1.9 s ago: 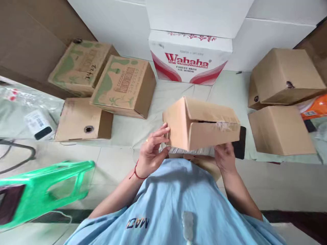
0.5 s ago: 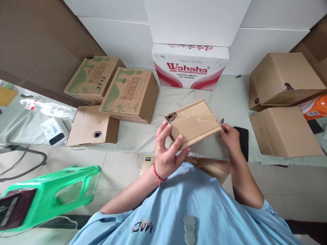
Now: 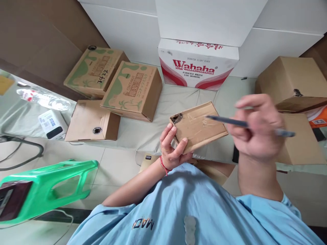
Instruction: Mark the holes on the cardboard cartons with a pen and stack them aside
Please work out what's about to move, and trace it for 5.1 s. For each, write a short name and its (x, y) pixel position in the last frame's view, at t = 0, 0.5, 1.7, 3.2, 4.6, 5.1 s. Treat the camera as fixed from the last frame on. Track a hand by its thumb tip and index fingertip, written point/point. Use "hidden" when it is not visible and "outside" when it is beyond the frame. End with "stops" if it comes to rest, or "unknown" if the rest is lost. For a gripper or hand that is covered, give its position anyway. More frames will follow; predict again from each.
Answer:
pen: (249, 125) (204, 118) (206, 116) hidden hidden hidden
black smartphone: (236, 154) (236, 154) (236, 154) (241, 144) (193, 129) (249, 142)
right hand: (252, 113)/(240, 110) (191, 122)/(187, 119) (194, 117)/(190, 117) (231, 148)/(248, 148) (183, 146)/(208, 125) (238, 146)/(256, 142)

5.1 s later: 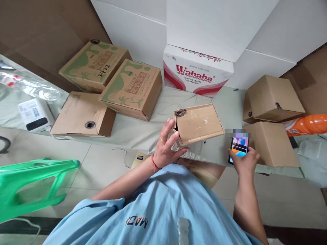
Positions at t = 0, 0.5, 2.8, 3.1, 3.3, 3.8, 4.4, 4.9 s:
brown cardboard carton with a torn corner hole: (198, 125) (69, 105) stops
plain brown carton with a corner hole: (272, 144) (272, 144) (272, 144) (272, 144) (269, 143) (270, 148) (285, 154) (192, 128)
black smartphone: (239, 146) (229, 144) stops
left hand: (188, 150)/(178, 134) (181, 150)/(171, 134) (136, 150)/(131, 160) (176, 142)/(172, 147) (179, 138)/(175, 142) (179, 138)/(175, 143) (178, 138)/(175, 143) (164, 130)/(171, 131)
right hand: (229, 149)/(244, 147) (218, 141)/(224, 133) (261, 148)/(265, 143) (287, 155)/(302, 158) (279, 155)/(289, 161) (281, 168)/(271, 169) (291, 183)/(278, 173) (212, 148)/(204, 145)

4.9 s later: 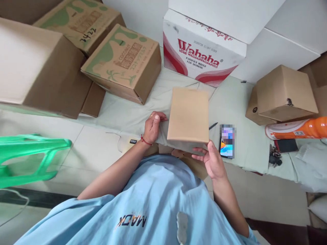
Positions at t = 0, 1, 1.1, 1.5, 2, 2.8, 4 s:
plain brown carton with a corner hole: (189, 117) (171, 131) (169, 131) (177, 125) (155, 121) (168, 125) (179, 120)
left hand: (157, 116)/(166, 119) (160, 160)/(163, 143) (154, 157)/(158, 143) (156, 152)/(154, 134) (153, 148)/(153, 141) (155, 139)/(159, 140) (134, 146)/(146, 127)
right hand: (208, 142)/(199, 137) (199, 155)/(193, 154) (195, 157)/(192, 156) (183, 155)/(188, 151) unknown

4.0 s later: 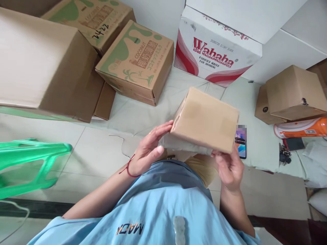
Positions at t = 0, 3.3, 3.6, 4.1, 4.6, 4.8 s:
plain brown carton with a corner hole: (206, 121) (199, 136) stops
pen: hidden hidden (292, 112) (226, 109) (219, 110) (225, 107)
left hand: (162, 150)/(171, 129) (193, 169)/(200, 164) (194, 170)/(194, 166) (193, 166)/(187, 159) stops

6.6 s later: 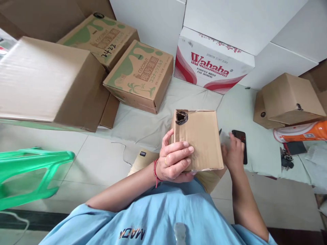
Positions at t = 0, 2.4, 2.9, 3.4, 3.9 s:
plain brown carton with a corner hole: (197, 140) (162, 123) (171, 130) (124, 147) (121, 128)
left hand: (193, 172)/(189, 167) (142, 150)/(131, 144) (146, 138)/(138, 123) (100, 171)/(106, 161) (88, 164)/(112, 166)
right hand: (224, 144)/(230, 134) (231, 150)/(250, 150) (225, 149)/(240, 148) stops

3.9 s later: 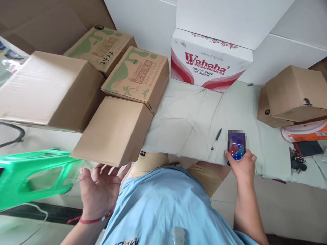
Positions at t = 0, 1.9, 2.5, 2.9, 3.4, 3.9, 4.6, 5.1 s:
taped brown carton with a corner hole: (295, 93) (233, 122) (184, 131) (189, 132) (198, 133) (198, 132) (184, 137) (187, 140)
left hand: (86, 163)/(109, 165) (171, 163)/(172, 166) (162, 146)/(170, 142) (169, 142)/(171, 138) (173, 136)/(179, 135) (184, 153)/(185, 137) (167, 144)/(179, 147) unknown
right hand: (225, 151)/(242, 149) (248, 138)/(262, 124) (213, 145)/(208, 138) (210, 148)/(208, 140) (227, 150)/(224, 141) (222, 152)/(218, 144) (196, 182)/(200, 157) (218, 174)/(214, 153)

